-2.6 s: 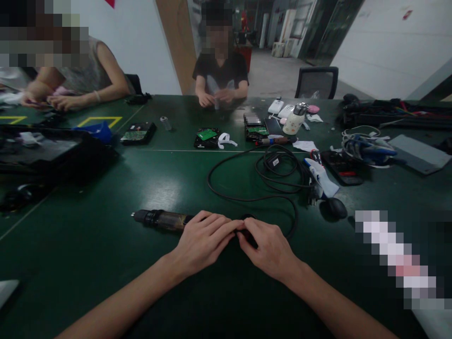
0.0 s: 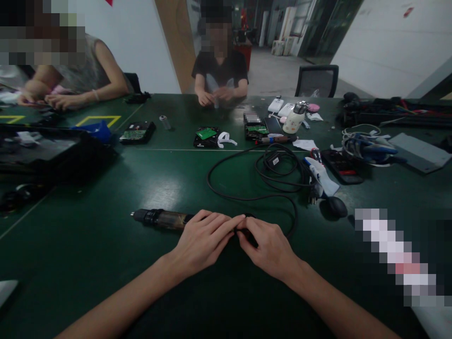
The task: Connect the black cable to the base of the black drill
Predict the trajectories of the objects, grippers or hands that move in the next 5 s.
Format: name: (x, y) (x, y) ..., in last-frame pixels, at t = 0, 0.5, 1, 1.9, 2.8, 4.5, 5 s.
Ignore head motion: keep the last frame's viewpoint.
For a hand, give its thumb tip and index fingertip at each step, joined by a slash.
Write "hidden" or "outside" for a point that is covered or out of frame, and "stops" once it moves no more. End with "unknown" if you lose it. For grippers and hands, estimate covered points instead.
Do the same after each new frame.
black electric drill: (180, 222) (180, 222) (180, 222) (180, 221) (181, 221) (171, 208) (180, 211)
left hand: (230, 233)/(243, 214) (231, 232)/(243, 218) (233, 234)/(240, 217) (231, 235)/(243, 217) (230, 234)/(237, 228) (215, 231)/(226, 221) (208, 226)/(217, 207)

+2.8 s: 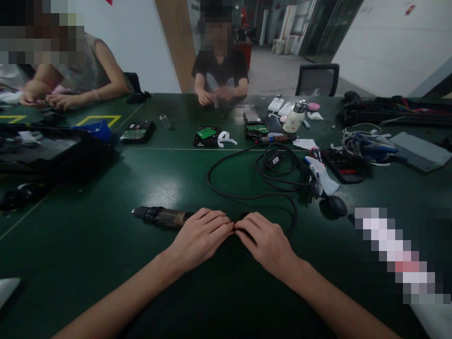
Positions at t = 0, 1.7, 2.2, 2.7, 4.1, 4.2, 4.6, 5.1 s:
black electric drill: (181, 219) (171, 206) (179, 210) (187, 225) stops
left hand: (229, 233)/(236, 226) (215, 229)/(226, 220) (208, 225)/(216, 206) (229, 239)/(230, 220) (237, 238)/(243, 228) stops

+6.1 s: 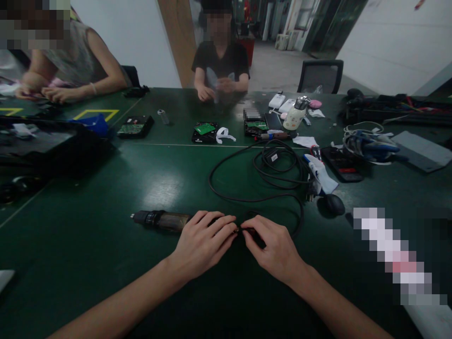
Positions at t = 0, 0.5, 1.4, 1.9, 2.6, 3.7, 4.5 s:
black electric drill: (181, 223) (181, 223) (181, 223) (181, 223) (181, 222) (181, 223) (172, 236)
black cable: (258, 200) (258, 200) (259, 200) (258, 200) (258, 200) (258, 200) (264, 219)
left hand: (233, 234)/(237, 227) (233, 234)/(240, 224) (234, 234)/(238, 225) (233, 234)/(238, 225) (233, 234)/(238, 226) (234, 233)/(236, 227) (235, 245)/(236, 235)
right hand: (248, 232)/(242, 229) (248, 232)/(242, 229) (247, 232)/(242, 230) (247, 232)/(242, 230) (247, 232)/(242, 229) (247, 232)/(242, 229) (247, 246)/(243, 241)

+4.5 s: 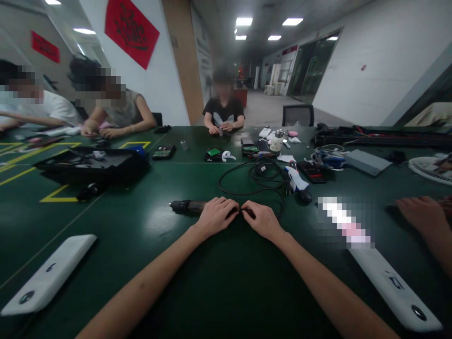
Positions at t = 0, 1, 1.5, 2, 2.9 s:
black electric drill: (201, 207) (195, 241) (199, 242) (197, 242) (182, 242)
black cable: (253, 192) (265, 204) (268, 203) (267, 205) (251, 223)
left hand: (238, 213)/(238, 208) (240, 238)/(240, 232) (241, 237)/(240, 229) (242, 237)/(239, 230) (229, 248)/(230, 238)
right hand: (245, 212)/(243, 211) (248, 236)/(246, 229) (249, 236)/(247, 230) (249, 237)/(247, 232) (238, 251)/(236, 245)

